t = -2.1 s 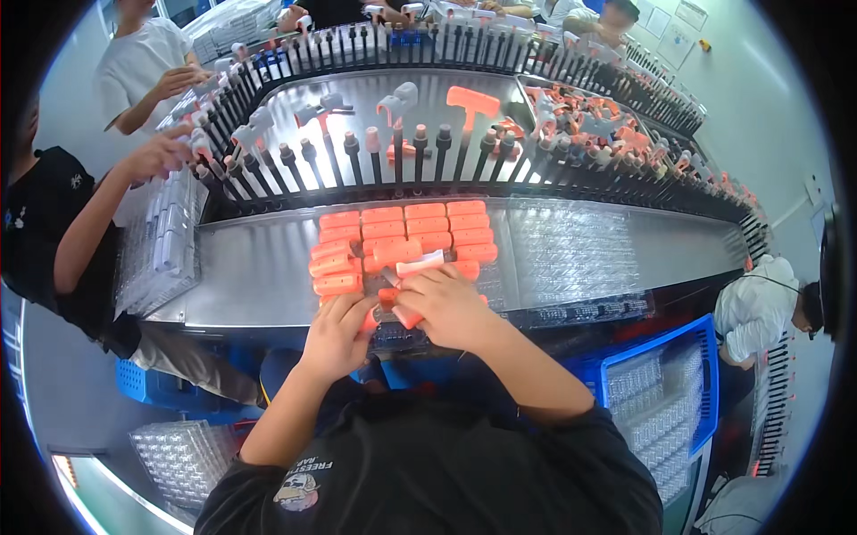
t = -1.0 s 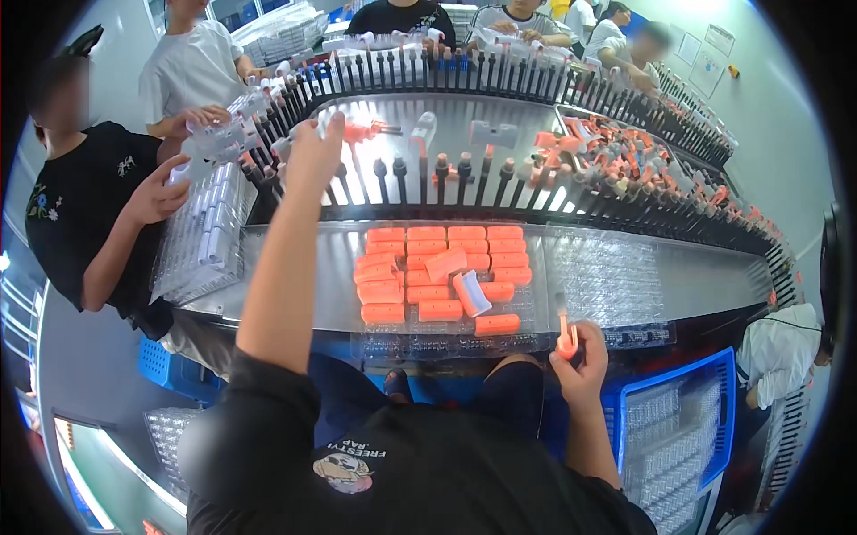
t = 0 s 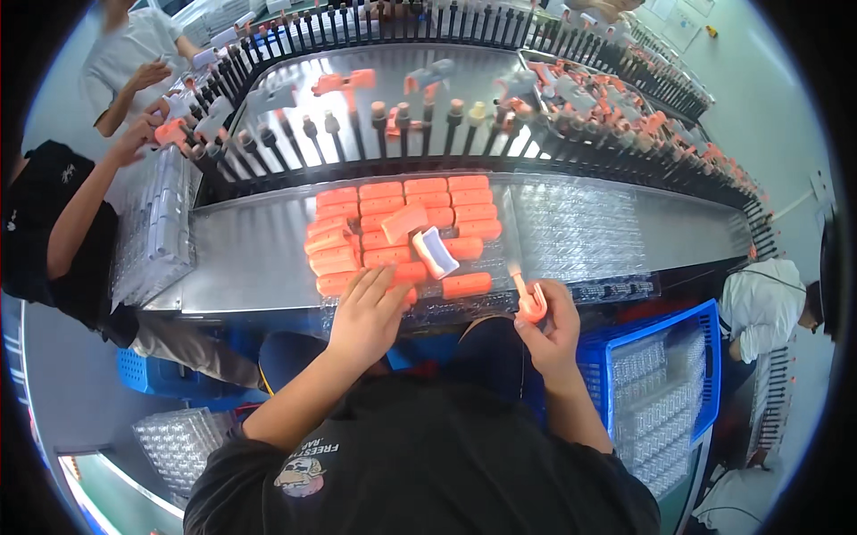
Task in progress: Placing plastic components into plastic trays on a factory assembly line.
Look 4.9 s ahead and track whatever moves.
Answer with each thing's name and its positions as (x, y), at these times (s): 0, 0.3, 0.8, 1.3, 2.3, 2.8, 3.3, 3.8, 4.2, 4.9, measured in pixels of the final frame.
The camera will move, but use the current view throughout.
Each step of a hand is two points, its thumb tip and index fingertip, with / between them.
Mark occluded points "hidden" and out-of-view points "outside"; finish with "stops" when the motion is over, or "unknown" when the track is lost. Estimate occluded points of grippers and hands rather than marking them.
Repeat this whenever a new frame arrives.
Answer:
grey T-shaped fixture with orange stem: (516, 267) (439, 356) (345, 308) (364, 312) hidden hidden hidden hidden hidden hidden
orange plastic shell: (533, 305) (473, 360) (528, 258) (505, 260) (479, 267) (470, 262) stops
orange plastic shell with white inside: (434, 253) (434, 253) (434, 253) (434, 253) (434, 253) (422, 254) (488, 243) (478, 243) stops
orange plastic shell: (403, 223) (403, 223) (403, 223) (403, 223) (403, 223) (404, 223) (360, 277) (351, 313) stops
orange plastic shell: (463, 249) (463, 249) (463, 249) (463, 249) (463, 249) (463, 249) (463, 249) (463, 249) (432, 244) (425, 248)
left hand: (403, 310)/(405, 283) (425, 365)/(425, 349) (347, 334)/(347, 343) (361, 349)/(363, 358) (374, 295)/(375, 286) (403, 227)/(395, 200) (368, 291)/(361, 263) (355, 328)/(348, 302) (354, 327)/(346, 301) (343, 328)/(341, 300)
right hand: (518, 320)/(530, 290) (458, 373)/(450, 346) (509, 272)/(517, 249) (498, 271)/(498, 247) (497, 278)/(493, 267) (421, 266)/(424, 236) (503, 246)/(491, 229) (483, 249)/(468, 232) (468, 250)/(455, 231) (441, 267)/(458, 222)

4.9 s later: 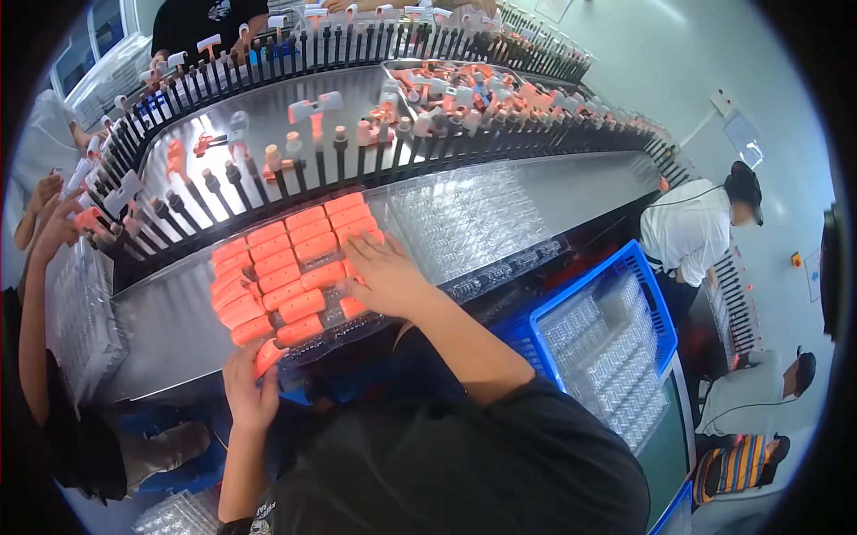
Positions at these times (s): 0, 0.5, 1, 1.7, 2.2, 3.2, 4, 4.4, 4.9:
orange plastic shell: (269, 356) (340, 353) (369, 284) (383, 277) (322, 258) stops
orange plastic shell: (354, 306) (354, 306) (354, 306) (354, 306) (354, 306) (339, 303) (339, 313) stops
orange plastic shell: (301, 306) (301, 306) hidden hidden (318, 300) hidden (294, 308) stops
orange plastic shell: (242, 310) (242, 310) (242, 310) (242, 310) (242, 310) (242, 310) (249, 309) (342, 324) (386, 290)
left hand: (271, 371)/(260, 346) (341, 373)/(330, 344) (352, 280)/(334, 268) (344, 285)/(337, 272) (308, 311)/(310, 291) (313, 314)/(312, 298) (261, 325)/(243, 298) (293, 336)/(280, 309) (233, 303)/(223, 282)
right hand: (343, 290)/(348, 242) (361, 356)/(348, 338) (374, 299)/(382, 270) (388, 291)/(394, 268) (338, 261)/(328, 245) (361, 310)/(346, 290) (351, 326)/(338, 298) (362, 333)/(356, 314) (404, 295)/(397, 280)

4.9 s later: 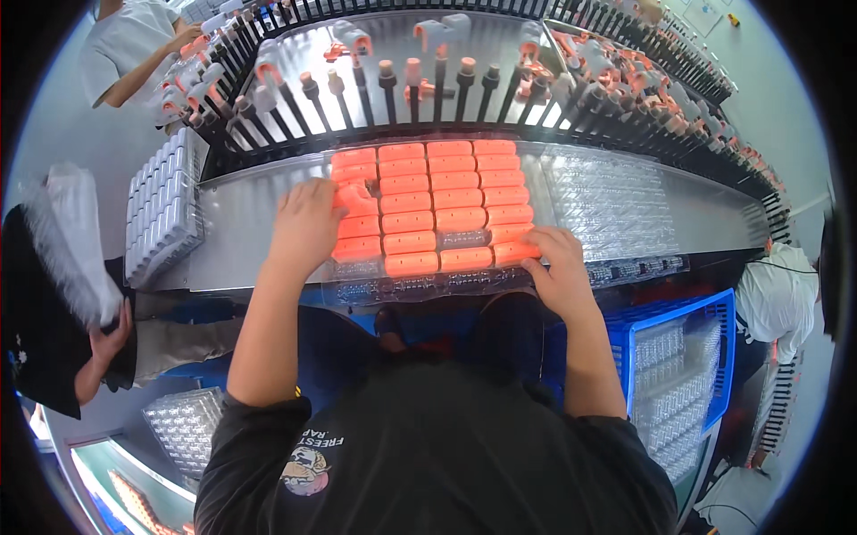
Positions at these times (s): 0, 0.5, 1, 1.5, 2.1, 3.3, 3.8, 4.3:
orange plastic shell: (354, 201) (395, 239) (461, 237) stops
orange plastic shell: (352, 178) (352, 178) (352, 178) (352, 186) (356, 252) (360, 281) stops
left hand: (339, 217)/(334, 193) (394, 261)/(391, 229) (409, 211)/(408, 200) (338, 197)/(339, 178) (347, 264)/(349, 234) (324, 327)/(318, 319) (315, 327)/(312, 322) (383, 427)/(390, 414)
right hand: (529, 261)/(528, 244) (529, 258)/(523, 248) (525, 256)/(520, 243) (451, 250)/(457, 232) (449, 260)/(453, 231) (478, 231)/(466, 219) (432, 366)/(434, 356) (448, 339)/(451, 331)

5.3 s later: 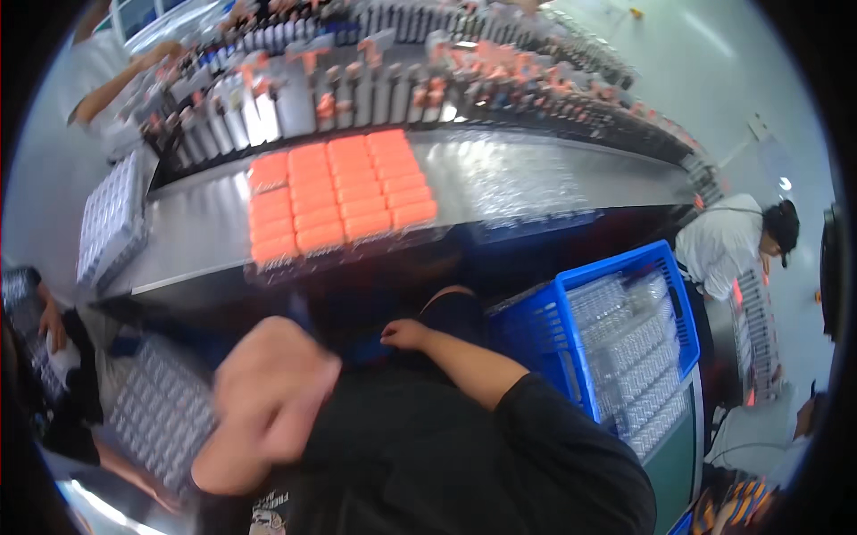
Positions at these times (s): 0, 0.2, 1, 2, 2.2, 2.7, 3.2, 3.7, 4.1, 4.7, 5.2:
left hand: (323, 397)/(323, 387) (315, 354)/(313, 351) (318, 350)/(316, 346) (316, 349)/(314, 346) (315, 349)/(313, 346) (312, 349)/(309, 344) (288, 329)/(272, 309) (274, 315)/(238, 291) (260, 307)/(222, 300) (204, 304)/(222, 303) (232, 308)/(234, 305)
right hand: (376, 344)/(378, 338) (370, 346)/(374, 341) (377, 342)/(380, 337) (375, 342)/(378, 335) (375, 341)/(377, 336) (373, 339)/(376, 335) (373, 338)/(375, 329) (383, 335)/(391, 305) (390, 336)/(390, 315) (373, 341)/(375, 332) (380, 341)/(382, 333)

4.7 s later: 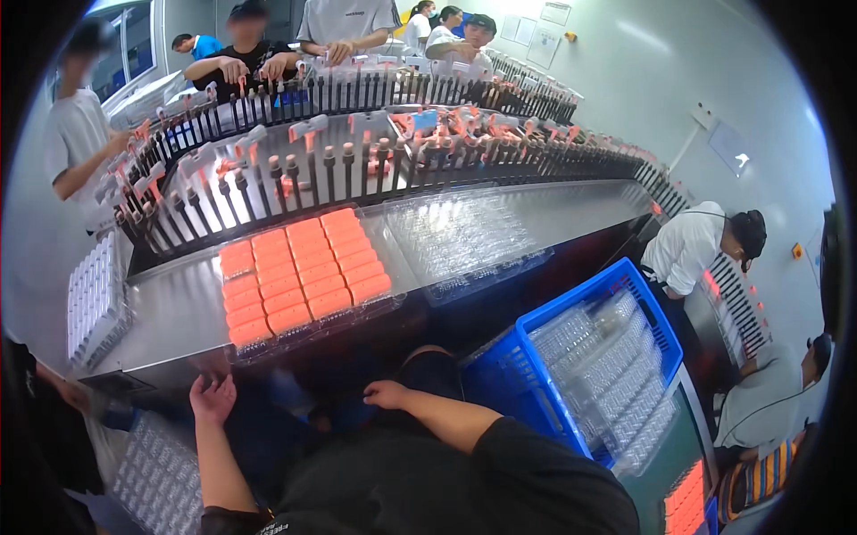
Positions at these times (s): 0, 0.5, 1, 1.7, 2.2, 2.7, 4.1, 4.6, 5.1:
left hand: (200, 373)/(216, 372) (226, 377)/(229, 374) (232, 378)/(228, 371) (230, 380)/(223, 372) (230, 377)/(225, 369) (231, 379)/(224, 373) (216, 374)/(221, 372) (217, 375)/(224, 369) (220, 385)/(226, 376)

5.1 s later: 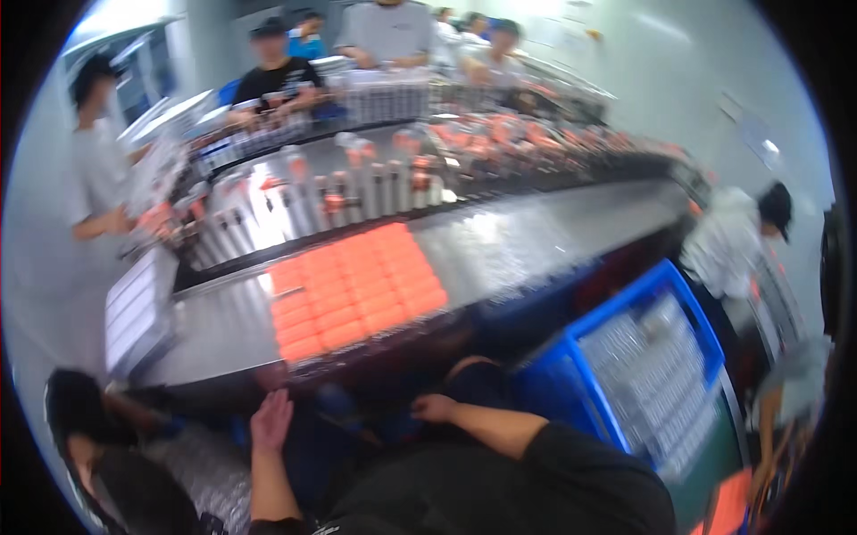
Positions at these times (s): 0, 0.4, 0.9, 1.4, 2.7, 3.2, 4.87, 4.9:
left hand: (265, 403)/(270, 394) (267, 399)/(276, 393) (266, 387)/(290, 385) (270, 388)/(295, 391) (260, 392)/(277, 398) (261, 392)/(277, 397) (291, 403)/(296, 401) (299, 409)/(303, 408)
right hand: (409, 419)/(410, 411) (424, 413)/(427, 405) (497, 391)/(500, 390) (506, 372)/(513, 365) (484, 373)/(489, 368) (481, 374)/(485, 370) (493, 371)/(498, 367) (494, 372)/(500, 367)

